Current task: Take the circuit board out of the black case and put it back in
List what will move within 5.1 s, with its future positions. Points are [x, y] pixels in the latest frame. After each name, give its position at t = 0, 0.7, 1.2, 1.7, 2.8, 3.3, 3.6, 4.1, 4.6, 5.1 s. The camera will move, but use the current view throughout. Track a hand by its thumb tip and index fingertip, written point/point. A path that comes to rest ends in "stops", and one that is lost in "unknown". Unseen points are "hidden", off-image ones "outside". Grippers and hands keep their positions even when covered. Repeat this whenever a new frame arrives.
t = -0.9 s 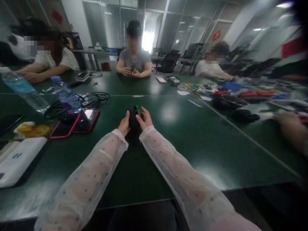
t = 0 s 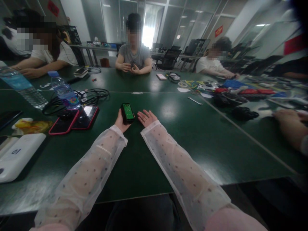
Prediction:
black plastic case: [127, 114] [137, 114] [140, 112] [140, 112] [138, 111] [138, 111] [138, 112] [137, 111] [132, 112] [128, 114]
green circuit board: [128, 112] hidden hidden hidden hidden hidden hidden [143, 113] stops
left hand: [121, 108]/[130, 110] [138, 114]/[137, 112] [141, 116]/[138, 109] [138, 114]/[135, 109] [141, 117]/[135, 109] [139, 117]/[135, 109] [138, 117]/[135, 108] [134, 115]/[134, 107] unknown
right hand: [149, 111]/[145, 110] [145, 111]/[142, 109] [145, 111]/[142, 108] [144, 112]/[142, 108] [142, 110]/[141, 108] unknown

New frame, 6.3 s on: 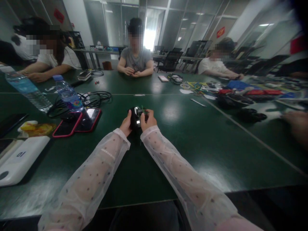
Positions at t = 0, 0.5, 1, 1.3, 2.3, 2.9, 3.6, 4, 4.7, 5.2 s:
black plastic case: [134, 119] [134, 119] [131, 118] [131, 118] [132, 118] [133, 118] [132, 118] [138, 118] [141, 115] [141, 115]
green circuit board: [140, 116] [138, 115] [131, 115] [132, 116] [132, 115] [133, 116] [133, 116] hidden hidden hidden
left hand: [131, 110]/[138, 113] [129, 110]/[137, 114] [125, 112]/[135, 113] [125, 111]/[135, 113] [135, 117]/[136, 114] [136, 118]/[137, 114] [137, 116]/[135, 113] [137, 117]/[137, 113] [146, 124]/[139, 111] [143, 121]/[138, 110]
right hand: [142, 114]/[145, 111] [135, 117]/[138, 111] [149, 112]/[144, 114] [153, 114]/[147, 114] [151, 114]/[146, 114] [151, 114]/[146, 113] [149, 113]/[144, 113] [146, 113]/[142, 112] stops

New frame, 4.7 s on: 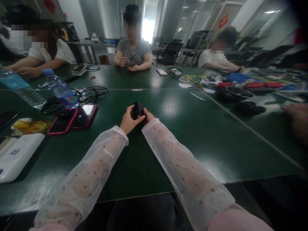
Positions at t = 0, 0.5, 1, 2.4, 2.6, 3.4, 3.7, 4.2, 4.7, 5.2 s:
black plastic case: [138, 110] [138, 110] [131, 111] [131, 113] [132, 114] [128, 113] [127, 113] [127, 112] [127, 113] [133, 112]
green circuit board: hidden hidden [146, 111] [141, 108] [140, 109] [129, 111] [128, 111] [127, 110] [128, 110] [136, 111]
left hand: [143, 119]/[135, 106] [140, 116]/[135, 104] [132, 111]/[127, 104] [129, 106]/[136, 107] [130, 106]/[135, 107] [122, 105]/[132, 107] [123, 103]/[131, 108] [129, 111]/[130, 107] [130, 111]/[130, 108] [133, 108]/[135, 109]
right hand: [143, 108]/[138, 108] [143, 108]/[141, 108] [147, 109]/[144, 106] [144, 107]/[146, 102] [141, 109]/[144, 100] [143, 107]/[141, 105] [156, 106]/[150, 106] [156, 106]/[149, 106] [154, 107]/[147, 107] [148, 107]/[143, 106]

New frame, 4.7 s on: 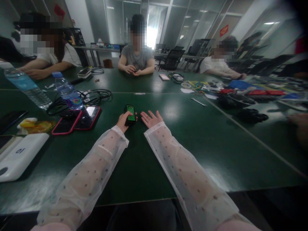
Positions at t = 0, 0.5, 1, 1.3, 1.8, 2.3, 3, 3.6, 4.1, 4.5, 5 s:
black plastic case: [130, 116] [136, 116] [146, 111] [145, 107] [126, 113] [128, 114] [129, 113] [129, 114] [130, 114] [132, 114] [133, 115]
green circuit board: [131, 113] [138, 114] [145, 116] [149, 116] [148, 114] [148, 114] [147, 114] [147, 114] [148, 114] [145, 113] [141, 113]
left hand: [133, 114]/[133, 111] [136, 112]/[137, 113] [152, 114]/[144, 105] [144, 108]/[140, 102] [120, 106]/[129, 110] [122, 106]/[131, 111] [123, 107]/[132, 111] [123, 107]/[133, 111] [124, 107]/[133, 111] [130, 108]/[134, 110] [133, 108]/[136, 110]
right hand: [157, 110]/[149, 110] [151, 110]/[145, 109] [150, 112]/[145, 110] [149, 112]/[146, 108] [151, 113]/[146, 110] [151, 113]/[146, 110] [150, 113]/[146, 110] [150, 113]/[146, 111] [151, 113]/[146, 111] [149, 111]/[148, 109] [141, 111]/[146, 105]

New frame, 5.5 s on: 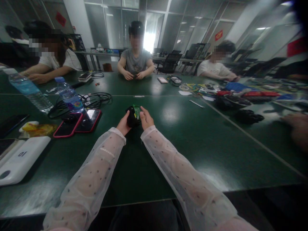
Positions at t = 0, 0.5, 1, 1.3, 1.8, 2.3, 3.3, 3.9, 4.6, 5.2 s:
black plastic case: [132, 117] [130, 117] [129, 117] [131, 117] [136, 116] [140, 115] [140, 114] [125, 114] [129, 114] [129, 114]
green circuit board: [137, 113] [131, 115] [130, 114] [132, 114] hidden hidden hidden [151, 115] stops
right hand: [141, 113]/[142, 107] [148, 113]/[145, 112] [150, 113]/[145, 113] [149, 113]/[144, 113] [150, 113]/[145, 112] [147, 113]/[141, 112] [146, 114]/[144, 112] [154, 114]/[149, 111] stops

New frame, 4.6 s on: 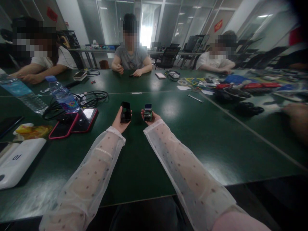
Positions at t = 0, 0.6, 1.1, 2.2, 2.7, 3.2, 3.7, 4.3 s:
green circuit board: [148, 112] [148, 113] [147, 113] [144, 110] [135, 110] [135, 107] [125, 110] [126, 110]
left hand: [122, 107]/[128, 109] [121, 106]/[129, 109] [119, 108]/[129, 109] [123, 108]/[130, 110] [125, 108]/[132, 109] [125, 108]/[132, 110] [119, 109]/[129, 110] [129, 112]/[131, 111]
right hand: [151, 111]/[146, 108] [151, 111]/[146, 108] [151, 111]/[146, 108] [147, 107]/[148, 106] [135, 107]/[138, 102] [131, 107]/[134, 102] [143, 108]/[141, 108] [148, 110]/[144, 109]

